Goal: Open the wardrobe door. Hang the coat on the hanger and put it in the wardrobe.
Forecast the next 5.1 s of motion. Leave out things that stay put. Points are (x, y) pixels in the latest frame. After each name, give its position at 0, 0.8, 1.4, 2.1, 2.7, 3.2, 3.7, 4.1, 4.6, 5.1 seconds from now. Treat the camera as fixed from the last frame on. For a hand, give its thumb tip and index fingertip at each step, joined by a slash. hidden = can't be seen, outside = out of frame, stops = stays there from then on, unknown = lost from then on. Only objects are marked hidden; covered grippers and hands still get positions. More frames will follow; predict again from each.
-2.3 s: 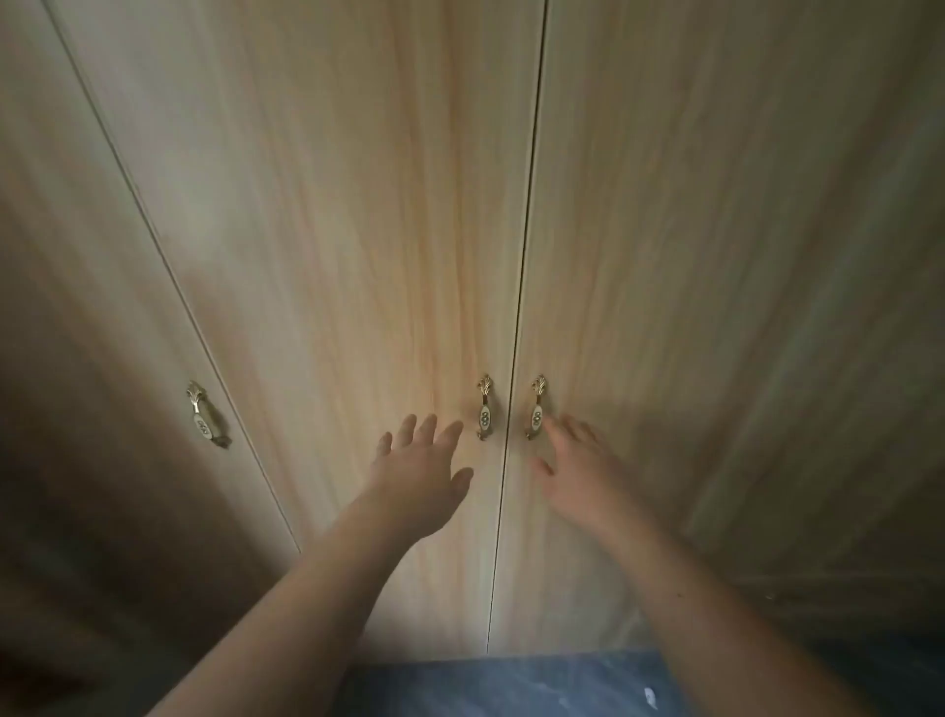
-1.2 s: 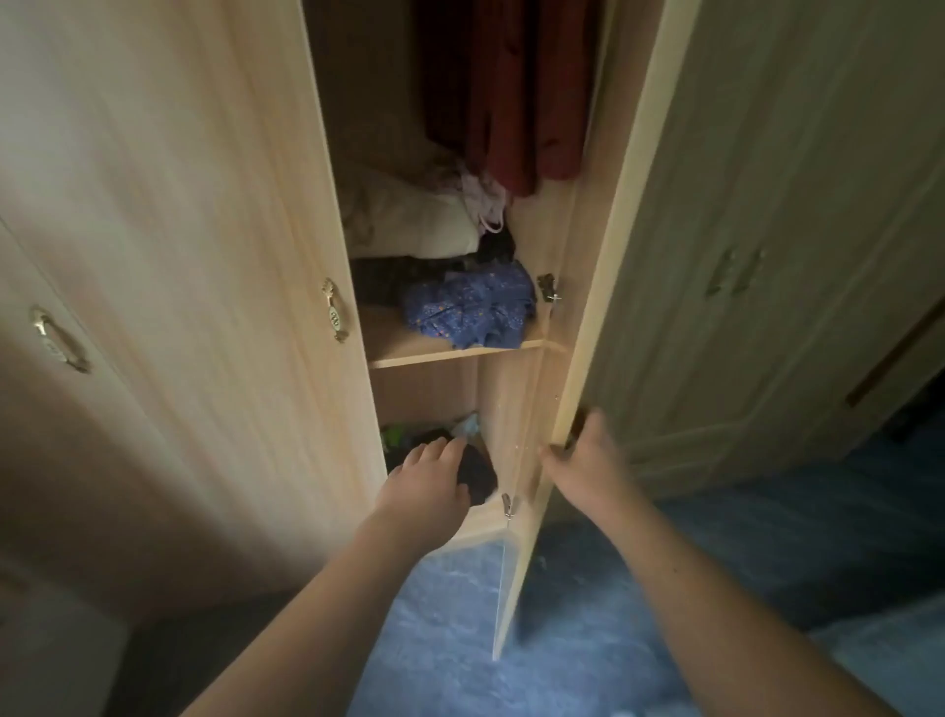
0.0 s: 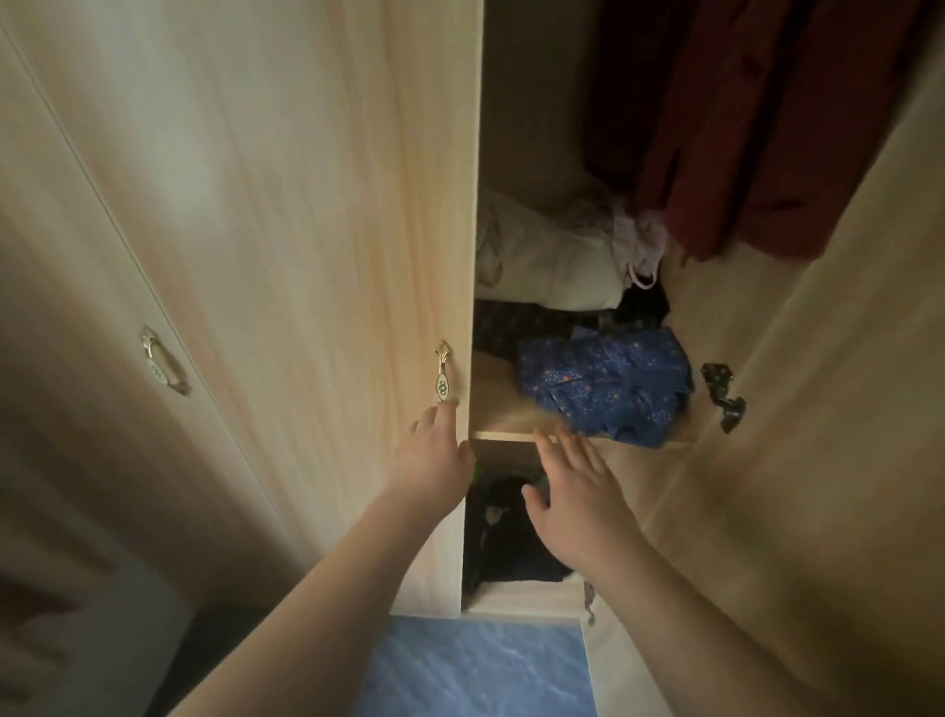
wooden wardrobe door: (310, 310) (268, 354) outside hidden hidden hidden hidden hidden hidden hidden
left hand: (465, 439)/(455, 400) (388, 534)/(381, 475) outside unknown
right hand: (524, 479)/(539, 423) (423, 574)/(439, 491) outside unknown

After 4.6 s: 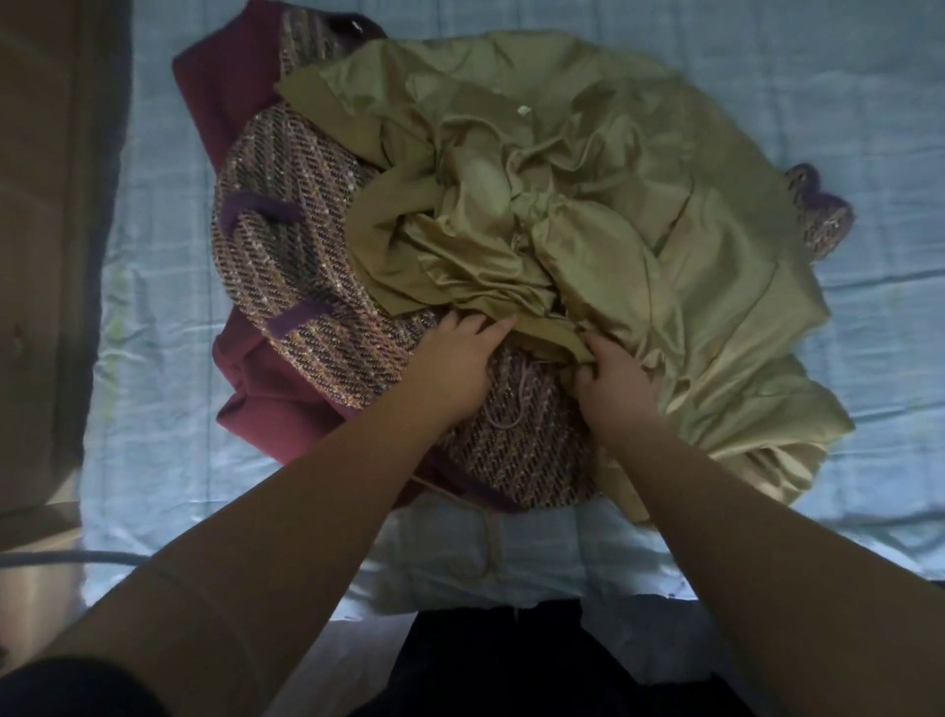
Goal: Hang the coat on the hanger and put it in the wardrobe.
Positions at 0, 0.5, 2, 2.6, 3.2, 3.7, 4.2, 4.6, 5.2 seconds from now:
khaki coat: (591, 251) (593, 251) outside outside outside outside outside outside outside
right hand: (580, 368)/(581, 334) (561, 386)/(575, 370) unknown

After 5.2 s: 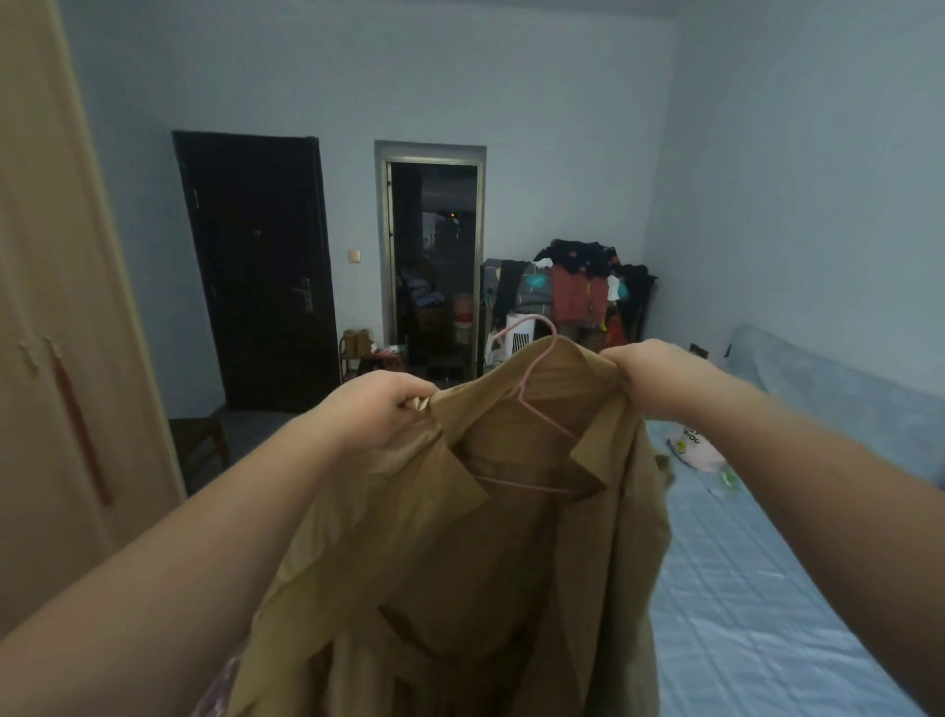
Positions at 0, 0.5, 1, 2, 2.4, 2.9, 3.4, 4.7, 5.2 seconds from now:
khaki coat: (480, 562) (458, 551) (451, 524) (447, 531) (463, 526) (457, 509) (438, 541) hidden hidden
pink wire hanger: (520, 393) (476, 364) (431, 359) (431, 330) (444, 344) (440, 297) (387, 322) hidden hidden
left hand: (431, 416)/(451, 413) (392, 391)/(407, 394) (358, 396)/(373, 396) (327, 383)/(340, 398) (295, 396)/(297, 413) (390, 403)/(393, 310) (316, 360)/(322, 358) unknown
right hand: (622, 386)/(603, 389) (558, 412)/(544, 381) (601, 329)/(580, 328) (537, 365)/(528, 353) (549, 326)/(530, 322) (543, 338)/(531, 339) (483, 350)/(476, 364) unknown

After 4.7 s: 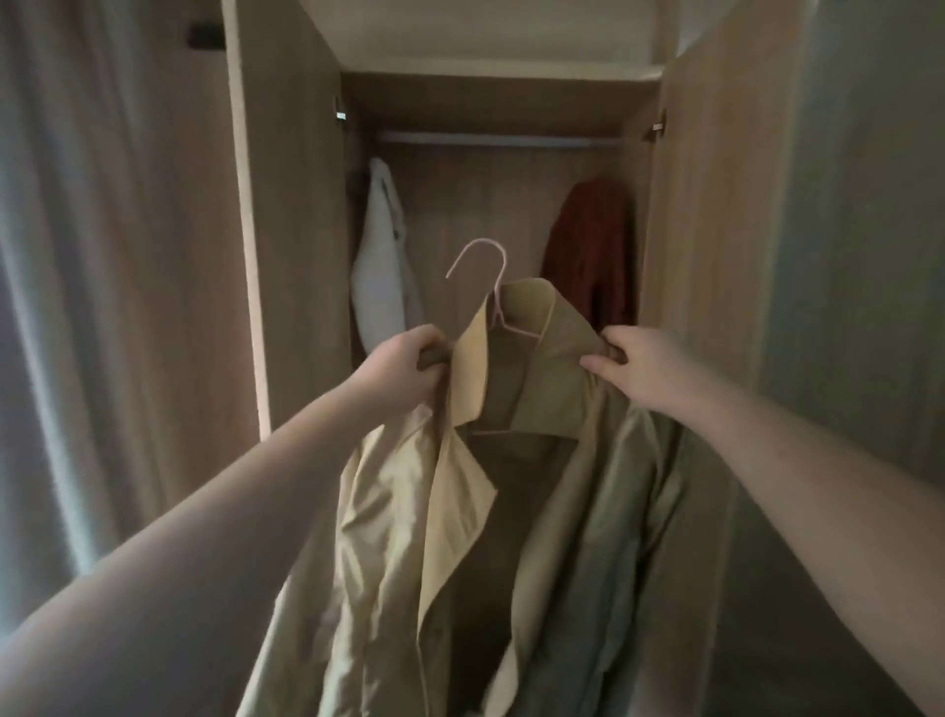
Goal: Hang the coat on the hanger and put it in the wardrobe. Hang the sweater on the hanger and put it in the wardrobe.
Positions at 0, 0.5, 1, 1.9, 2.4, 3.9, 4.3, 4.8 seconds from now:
khaki coat: (487, 525) (502, 421) (524, 354) (565, 259) (580, 237) hidden hidden hidden
pink wire hanger: (498, 319) (494, 301) (516, 269) (560, 193) (566, 170) hidden hidden hidden
left hand: (440, 370)/(448, 360) (456, 330)/(460, 324) (491, 292)/(493, 277) (558, 225)/(559, 205) (565, 193)/(567, 176) outside outside outside
right hand: (579, 357)/(600, 369) (550, 324)/(557, 328) (558, 285)/(562, 286) (582, 205)/(588, 205) (592, 177)/(595, 176) outside outside unknown

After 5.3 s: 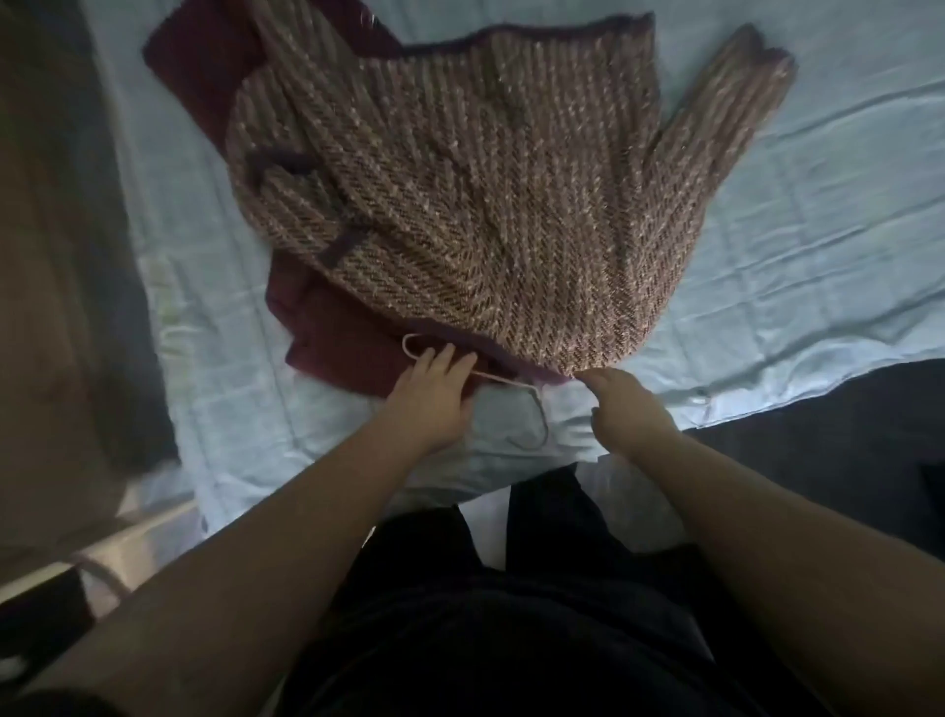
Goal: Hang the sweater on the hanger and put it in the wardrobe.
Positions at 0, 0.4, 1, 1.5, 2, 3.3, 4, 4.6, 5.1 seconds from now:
purple-trimmed tweed sweater jacket: (509, 200) (514, 224) (524, 183) (490, 102) (585, 8) outside outside outside outside
pale pink wire hanger: (532, 387) (532, 387) (571, 347) (611, 96) outside outside hidden hidden hidden
left hand: (469, 397)/(469, 349) (498, 416)/(483, 387) (492, 363)/(469, 329) (413, 213)/(386, 132) (308, 122)/(266, 18) outside unknown
right hand: (603, 411)/(579, 371) (580, 370)/(559, 353) (613, 334)/(601, 330) (691, 102)/(678, 101) outside outside unknown

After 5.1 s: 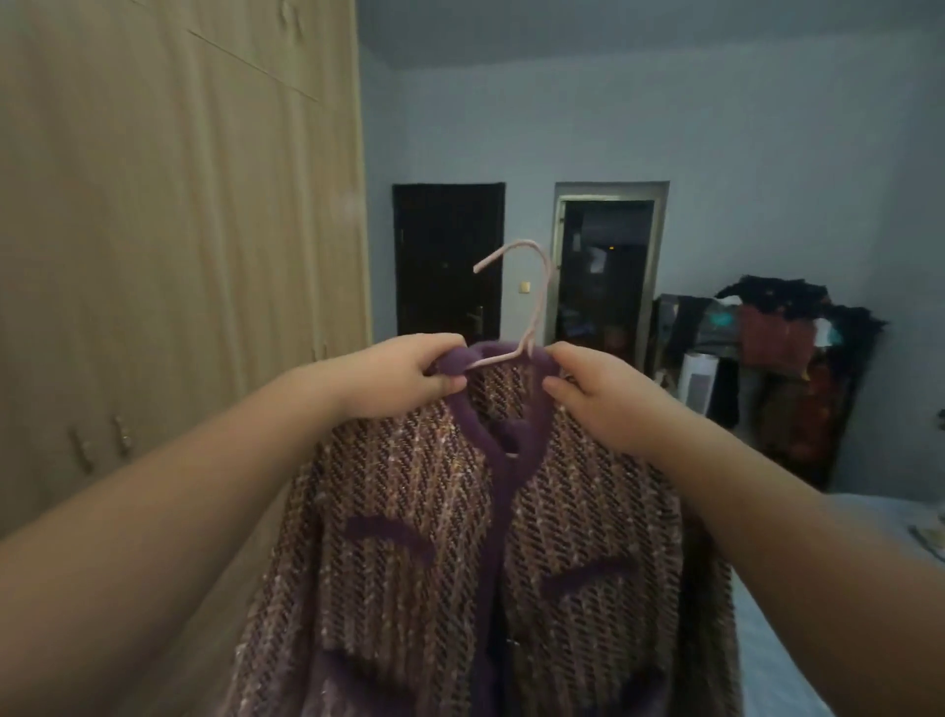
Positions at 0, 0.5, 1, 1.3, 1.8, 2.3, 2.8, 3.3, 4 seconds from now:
purple-trimmed tweed sweater jacket: (502, 547) (324, 617) outside hidden hidden outside outside outside outside
pale pink wire hanger: (524, 349) (308, 372) outside hidden hidden hidden outside outside outside
left hand: (468, 381)/(470, 382) (210, 429)/(217, 419) outside unknown
right hand: (541, 380)/(532, 374) (410, 429)/(395, 418) outside outside unknown

